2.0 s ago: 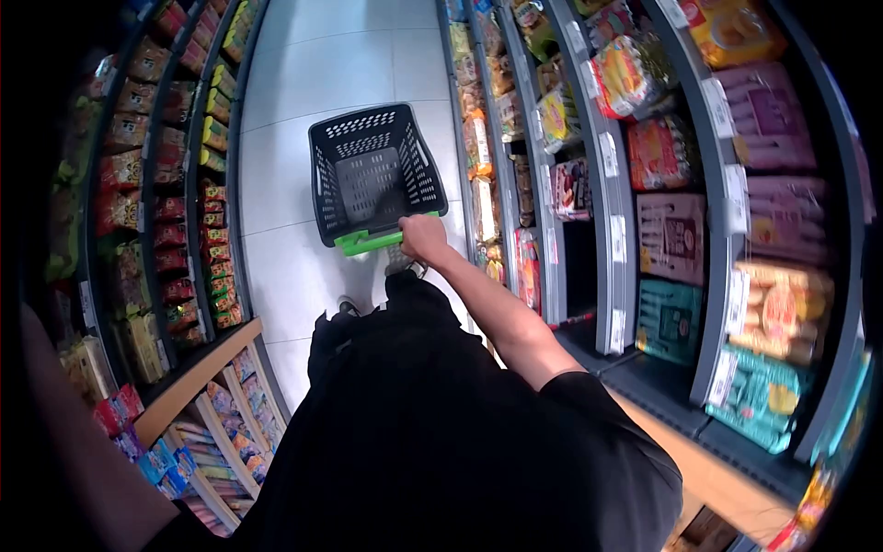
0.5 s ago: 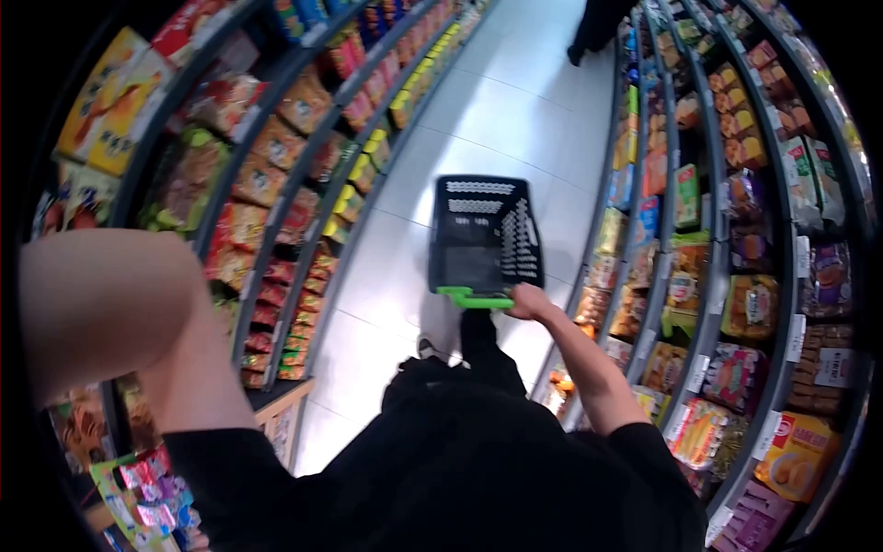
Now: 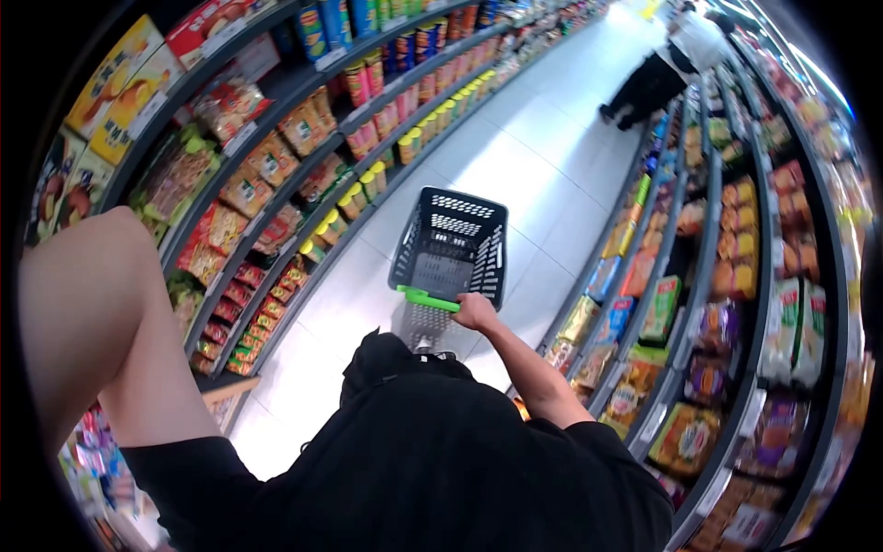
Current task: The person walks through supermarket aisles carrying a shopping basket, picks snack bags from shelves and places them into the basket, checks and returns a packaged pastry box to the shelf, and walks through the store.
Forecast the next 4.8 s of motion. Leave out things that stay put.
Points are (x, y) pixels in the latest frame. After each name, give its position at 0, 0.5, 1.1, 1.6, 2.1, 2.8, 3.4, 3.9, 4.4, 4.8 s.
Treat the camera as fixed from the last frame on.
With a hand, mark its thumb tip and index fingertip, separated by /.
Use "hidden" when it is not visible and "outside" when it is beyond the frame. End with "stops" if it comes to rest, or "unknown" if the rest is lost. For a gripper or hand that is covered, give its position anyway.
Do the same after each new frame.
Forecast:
black wheeled shopping basket with green handle: hidden (462, 207) (493, 171) (548, 128) (555, 108) (577, 80) (585, 73) (591, 63) stops

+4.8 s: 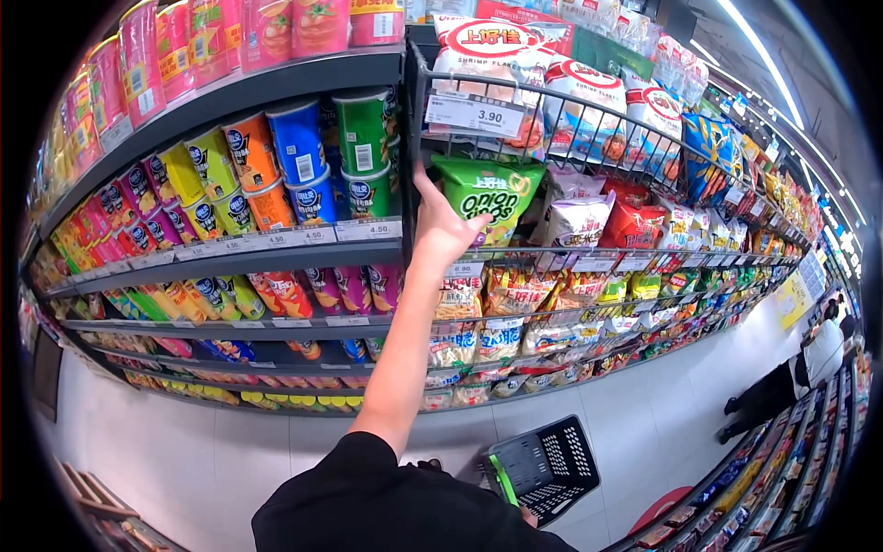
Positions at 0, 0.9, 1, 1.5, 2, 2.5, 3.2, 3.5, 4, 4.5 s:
green onion rings bag: (488, 201) (524, 337) (533, 413) (513, 478) (519, 454) stops
pale purple snack bag: (575, 221) (575, 221) (575, 221) (575, 221) (575, 221) (575, 221) (575, 221) (570, 206) (582, 215) (470, 431)
left hand: (485, 216)/(420, 163) (610, 395)/(595, 354) (606, 434)/(602, 410) (557, 484)/(550, 473) (521, 507)/(511, 506) (520, 525)/(512, 509) (404, 492)/(393, 484) (327, 524)/(326, 525) (393, 539)/(391, 539) (456, 484)/(436, 455)
right hand: (507, 510)/(515, 510) (535, 497)/(538, 487) (581, 491)/(572, 476) (559, 517)/(562, 507) (527, 509)/(528, 512) (527, 548)/(522, 551) (602, 249)/(638, 227) (558, 229)/(610, 196) (570, 236)/(618, 221) (496, 452)/(526, 411)

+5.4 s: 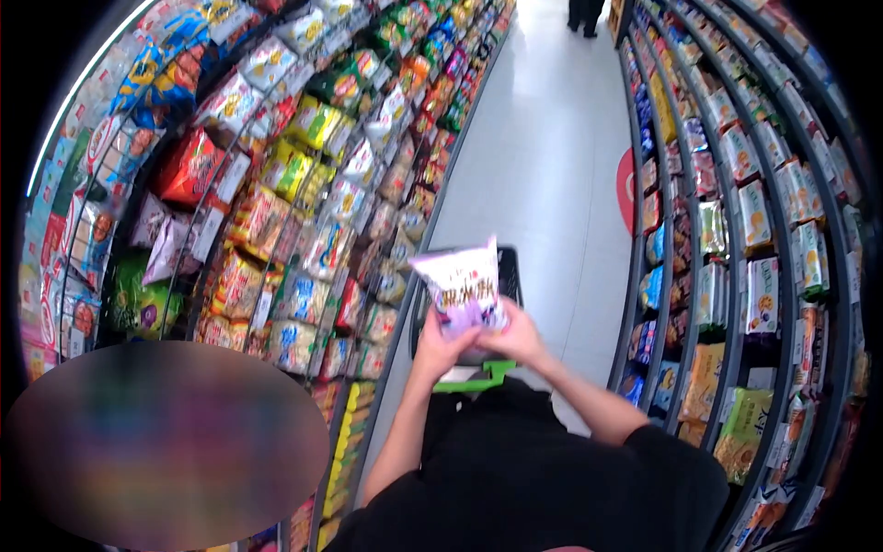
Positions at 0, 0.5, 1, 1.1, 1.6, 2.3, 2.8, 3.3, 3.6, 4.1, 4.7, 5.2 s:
black wheeled shopping basket with green handle: (469, 315) (465, 307) (456, 311) (453, 310) (434, 321) (400, 354) stops
pale purple snack bag: (461, 288) (453, 327) (486, 311) stops
red and yellow prawn crackers bag: (221, 333) (221, 333) (221, 333) (221, 333) (221, 333) (221, 333) (230, 356) (248, 334) (254, 329) (265, 326) (292, 307) (388, 338)
left hand: (472, 328)/(453, 307) (455, 367)/(445, 363) (461, 383)/(453, 377) (458, 382)/(454, 376) (395, 371)/(396, 366) (395, 466)/(399, 463) (368, 446)/(373, 444) (366, 440)/(370, 437) (297, 437)/(285, 441) (192, 401)/(179, 423) (206, 409)/(191, 428) (298, 381)/(291, 368)
right hand: (475, 338)/(479, 302) (451, 339)/(453, 337) (485, 335)/(487, 339) (486, 349)/(486, 353) (406, 318)/(409, 321) (221, 342)/(220, 328) (202, 354)/(200, 348) (226, 341)/(227, 340) (221, 338)/(221, 336) (233, 350)/(235, 348) (236, 347)/(233, 334) (314, 372)/(318, 338)

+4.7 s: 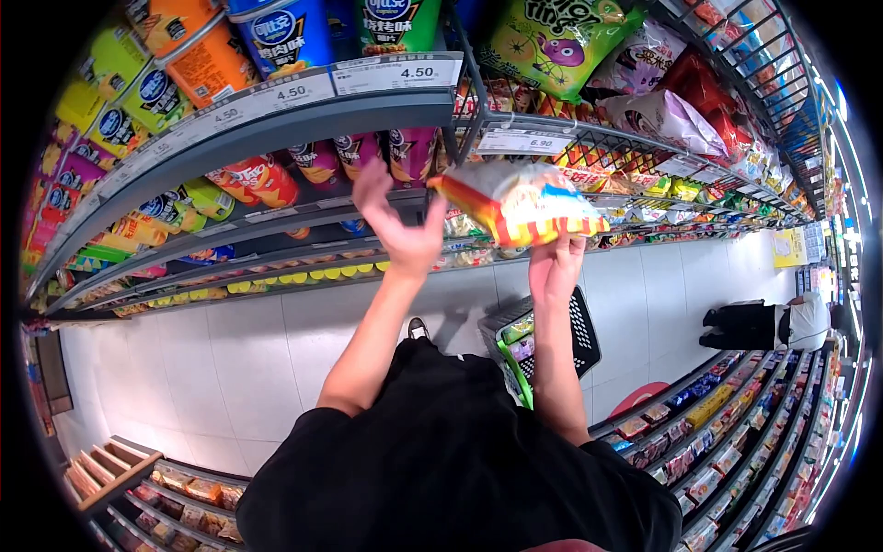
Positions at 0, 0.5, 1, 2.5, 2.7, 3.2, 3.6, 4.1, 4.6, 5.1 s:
black wheeled shopping basket with green handle: (541, 342) (541, 342) (541, 342) (579, 353) (575, 351) (563, 340) (556, 340) (525, 393) (375, 477) (250, 419)
red and yellow prawn crackers bag: (521, 203) (511, 304) (517, 359) (514, 317) stops
left hand: (448, 203)/(391, 178) (531, 312)/(519, 279) (558, 373)/(553, 350) (561, 403)/(556, 398) (555, 397)/(550, 393) (537, 371)/(531, 368) (525, 349)/(518, 345) (487, 392)/(481, 384) (378, 444)/(382, 435) (282, 445)/(290, 445)
right hand: (565, 234)/(572, 219) (547, 326)/(570, 304) (559, 394)/(559, 389) (548, 395)/(546, 392) (555, 377)/(549, 377) (541, 372)/(531, 371) (503, 380)/(509, 382) (466, 419)/(467, 420) (354, 436)/(347, 435) (285, 434)/(285, 417)

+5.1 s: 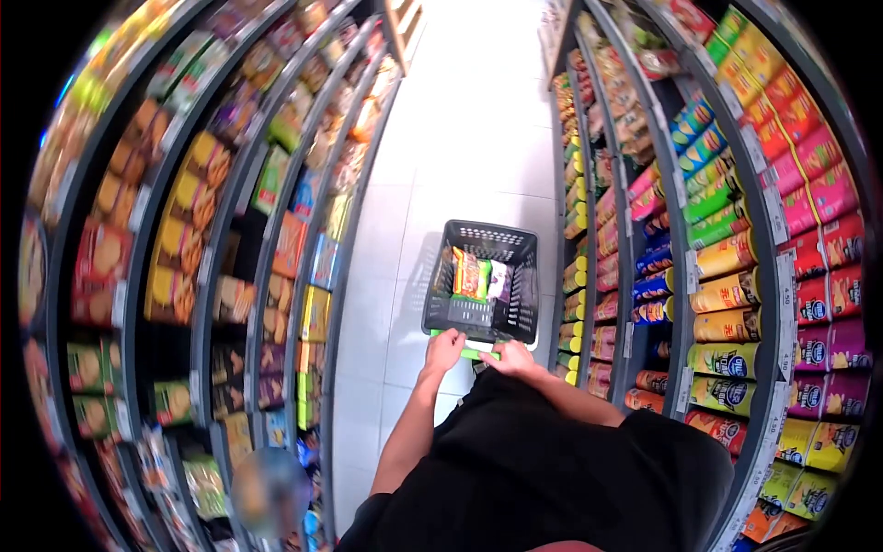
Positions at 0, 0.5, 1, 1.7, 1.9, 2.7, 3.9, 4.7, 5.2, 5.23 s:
black wheeled shopping basket with green handle: (481, 283) (499, 208) (464, 171) (426, 95) (424, 83) (424, 37) (453, 19) (485, 16) (491, 21) (492, 22)
left hand: (462, 338)/(457, 342) (498, 246)/(488, 245) (478, 193)/(469, 195) (419, 95)/(415, 97) (414, 86)/(406, 84) (408, 32)/(402, 35) (426, 18)/(429, 21) outside stops
right hand: (481, 359)/(493, 356) (517, 238)/(526, 244) (508, 177)/(526, 186) (429, 82)/(441, 82) (427, 74)/(436, 72) (415, 36)/(423, 28) (424, 2)/(431, 7) outside outside outside

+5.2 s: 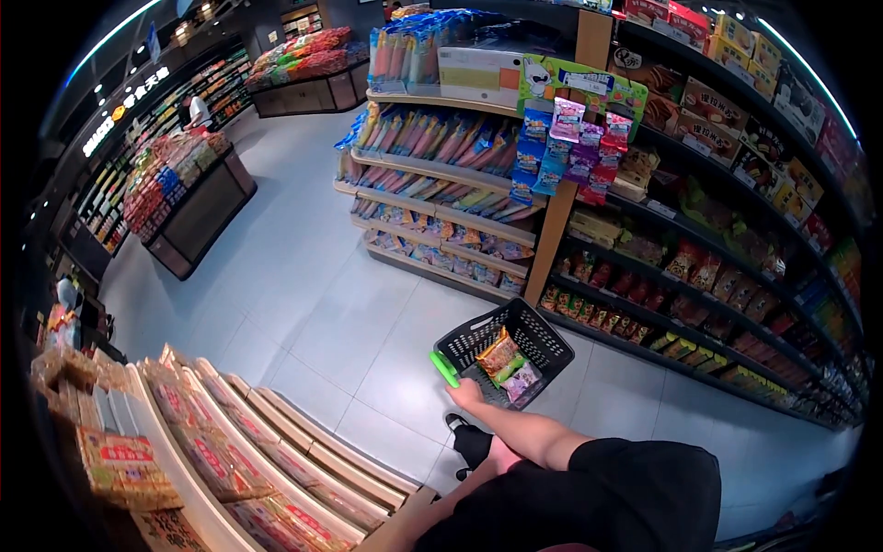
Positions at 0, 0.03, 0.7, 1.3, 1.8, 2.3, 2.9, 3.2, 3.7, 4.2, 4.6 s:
black wheeled shopping basket with green handle: (504, 357) (502, 356) (491, 345) (488, 328) (485, 337) (487, 349) (498, 389) stops
left hand: (516, 434)/(526, 426) (508, 428)/(520, 420) (447, 339)/(461, 339) (437, 309)/(450, 318) (404, 313)/(410, 328) (391, 304)/(392, 322) (336, 250)/(342, 257) (265, 311)/(271, 314) (275, 362)/(280, 360) (190, 361)/(190, 368) (160, 358)/(158, 376)
right hand: (445, 386)/(454, 388) (445, 386)/(454, 389) (405, 317)/(407, 327) (410, 286)/(413, 296) (413, 293)/(421, 304) (417, 297)/(428, 304) (399, 320)/(406, 326) (367, 263)/(370, 269) (288, 275)/(292, 275) (153, 350)/(154, 354) (131, 394)/(132, 403)

